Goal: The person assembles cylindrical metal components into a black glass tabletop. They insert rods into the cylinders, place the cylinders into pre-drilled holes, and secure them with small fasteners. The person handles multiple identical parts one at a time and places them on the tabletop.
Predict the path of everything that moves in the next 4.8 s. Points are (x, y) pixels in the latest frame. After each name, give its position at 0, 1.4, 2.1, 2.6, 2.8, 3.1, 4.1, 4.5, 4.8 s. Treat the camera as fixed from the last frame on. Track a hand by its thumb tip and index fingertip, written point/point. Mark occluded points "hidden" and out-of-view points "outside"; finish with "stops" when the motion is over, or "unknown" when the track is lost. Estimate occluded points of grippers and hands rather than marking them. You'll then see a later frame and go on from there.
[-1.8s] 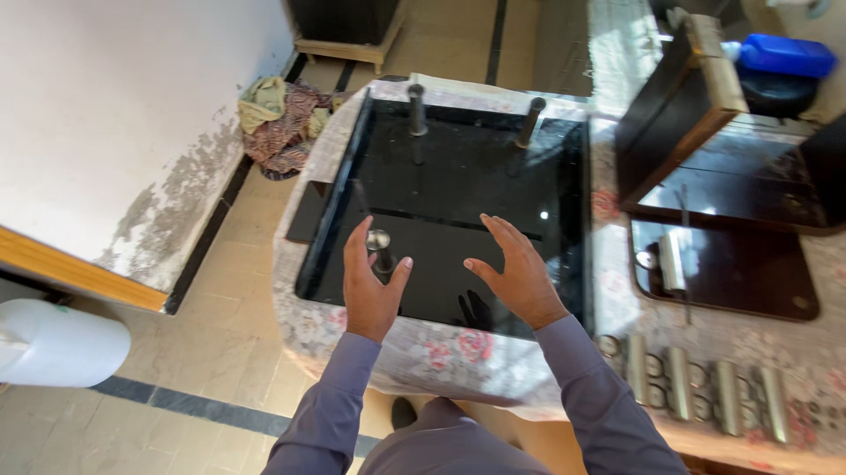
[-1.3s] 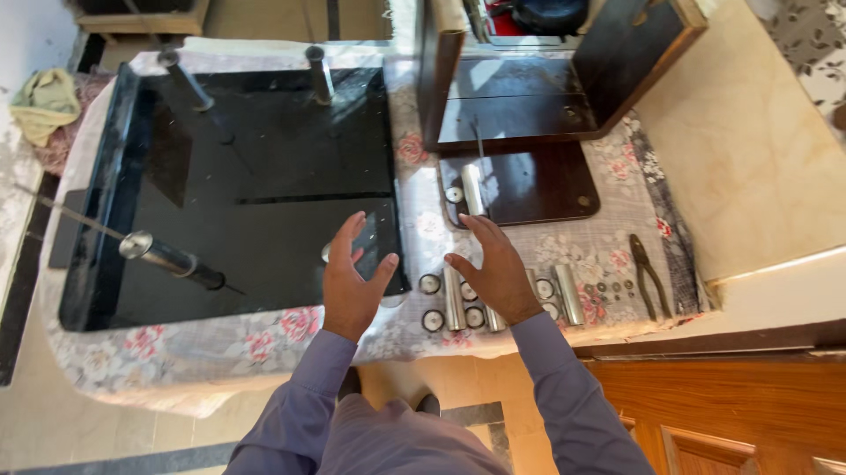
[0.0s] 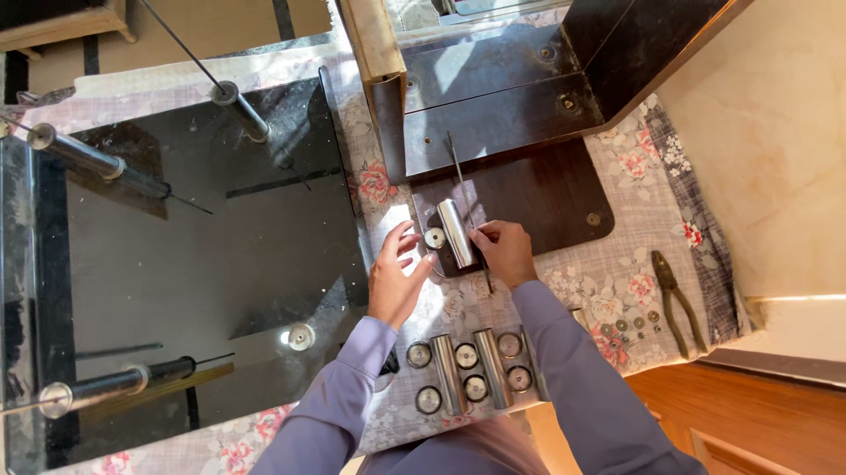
thin threaded metal rod: (468, 211) (497, 217) (331, 428) (379, 337) (374, 324) (366, 310) (263, 328) (231, 362) (223, 390)
left hand: (431, 259)/(409, 223) (440, 380)/(416, 350) (251, 463)/(258, 426) (300, 389)/(271, 357) (318, 384)/(274, 339) (317, 381)/(280, 334) (301, 369)/(279, 331) (213, 390)/(187, 365) (201, 388)/(184, 374)
right hand: (472, 231)/(478, 231) (498, 214)/(492, 228) (346, 395)/(343, 390) (344, 335)/(340, 331) (343, 329)/(341, 323) (339, 318)/(339, 312) (266, 347)/(273, 340) (276, 352)/(277, 340) (258, 373)/(265, 354)

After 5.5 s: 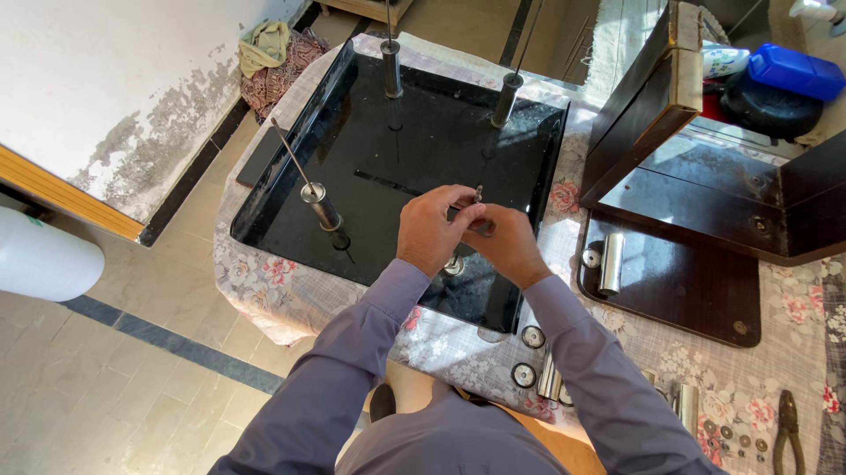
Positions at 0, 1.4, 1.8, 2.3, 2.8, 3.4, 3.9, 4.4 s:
left hand: (480, 207)/(474, 197) (488, 225)/(478, 223) (478, 227)/(476, 223) (474, 236)/(470, 227) (444, 222)/(458, 198) (473, 216)/(470, 205) (479, 218)/(464, 209) (476, 223)/(468, 201)
right hand: (457, 233)/(466, 217) (487, 208)/(483, 198) (467, 209)/(479, 199) (467, 224)/(467, 216) (462, 238)/(467, 216) (455, 232)/(465, 223) (457, 237)/(463, 232) (457, 246)/(467, 218)

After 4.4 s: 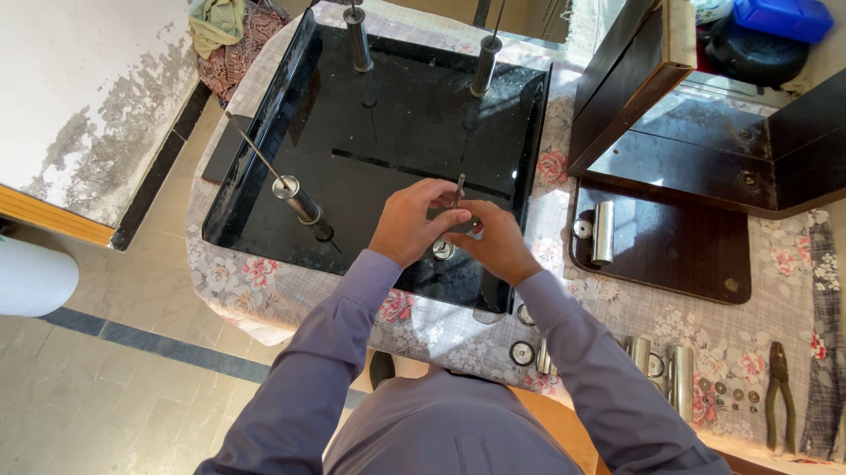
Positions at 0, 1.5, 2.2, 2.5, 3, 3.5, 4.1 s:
left hand: (467, 216)/(456, 192) (469, 201)/(460, 191) (452, 215)/(446, 206) (460, 218)/(449, 214) (463, 219)/(453, 209) (467, 198)/(453, 196) (466, 213)/(452, 202)
right hand: (449, 238)/(457, 207) (451, 229)/(450, 219) (466, 206)/(463, 175) (456, 187)/(453, 177) (451, 183)/(453, 171) (455, 184)/(448, 174) (454, 188)/(453, 168)

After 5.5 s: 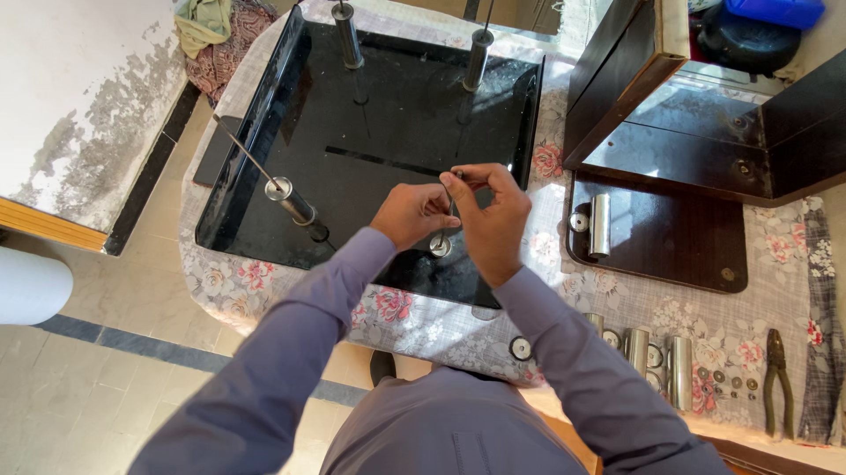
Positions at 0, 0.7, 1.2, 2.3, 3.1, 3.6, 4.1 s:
left hand: (457, 224)/(441, 215) (466, 195)/(451, 194) (471, 203)/(455, 199) (481, 183)/(472, 174) (456, 224)/(447, 216) (457, 222)/(446, 217) (457, 230)/(449, 224)
right hand: (448, 178)/(457, 174) (463, 191)/(448, 183) (460, 192)/(463, 181) (444, 228)/(453, 223) (460, 189)/(448, 178) (456, 191)/(445, 181) (451, 190)/(455, 179)

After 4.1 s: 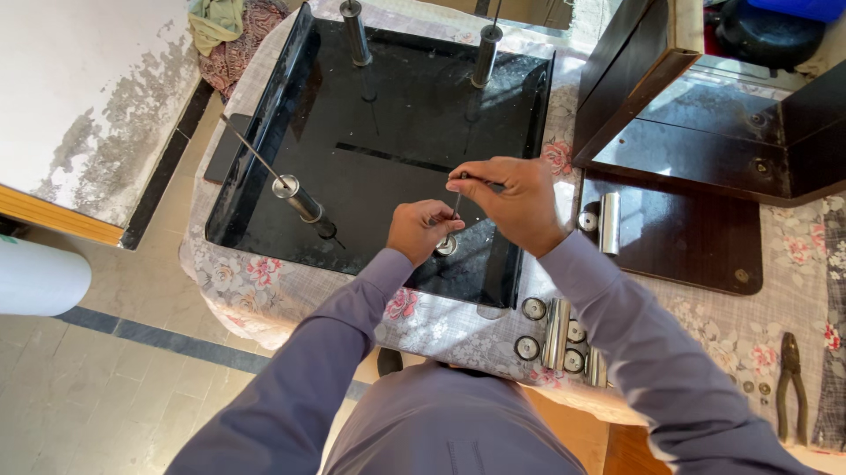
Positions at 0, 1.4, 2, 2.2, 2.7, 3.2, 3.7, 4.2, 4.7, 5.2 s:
shiny hollow steel cylinder: (609, 223) (609, 223) (609, 223) (609, 223) (609, 223) (609, 223) (662, 189) (662, 191) (750, 206) hidden
left hand: (461, 226)/(452, 220) (472, 180)/(465, 173) (440, 201)/(438, 191) (461, 215)/(452, 204) (468, 218)/(464, 206) (514, 239)/(511, 210) (580, 229)/(583, 212) (584, 224)/(573, 199) (573, 233)/(568, 180) (493, 240)/(467, 187)
right hand: (454, 185)/(458, 174) (450, 212)/(447, 201) (461, 200)/(456, 171) (458, 189)/(448, 178) (463, 184)/(467, 171) (578, 208)/(584, 197) (585, 227)/(613, 222) (578, 238)/(582, 221) (536, 225)/(545, 180) (457, 231)/(465, 174)

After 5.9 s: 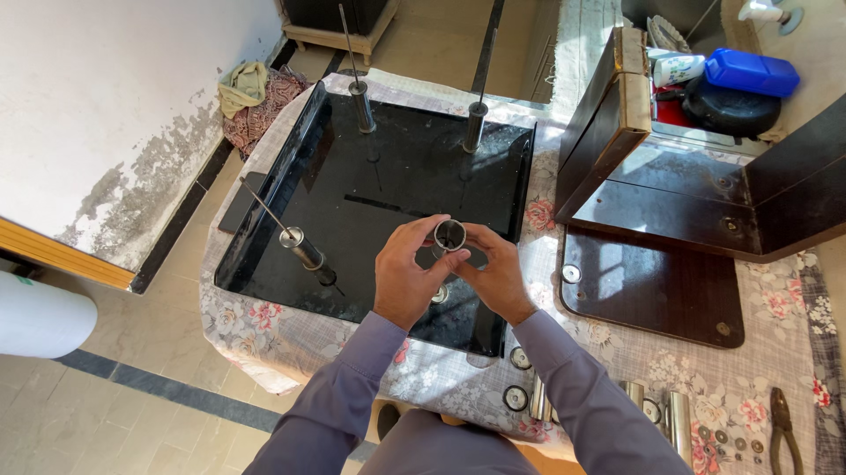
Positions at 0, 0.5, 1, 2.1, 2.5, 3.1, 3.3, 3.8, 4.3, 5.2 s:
shiny hollow steel cylinder: (449, 239) (443, 245) (432, 267) (416, 253) (421, 257) (410, 256) (413, 252) (415, 256) (412, 255) (421, 253)
left hand: (466, 253)/(446, 217) (461, 259)/(444, 229) (439, 283)/(436, 253) (403, 291)/(395, 256) (402, 292)/(395, 259) (404, 290)/(397, 257) (405, 291)/(400, 257) (405, 291)/(398, 258) (405, 290)/(398, 258) (440, 265)/(435, 245)
right hand: (445, 262)/(452, 228) (442, 270)/(445, 238) (435, 286)/(434, 261) (408, 275)/(421, 272) (422, 260)/(428, 269) (419, 288)/(423, 260) (419, 279)/(423, 262) (422, 282)/(433, 256) (416, 281)/(437, 255) (429, 276)/(443, 260)

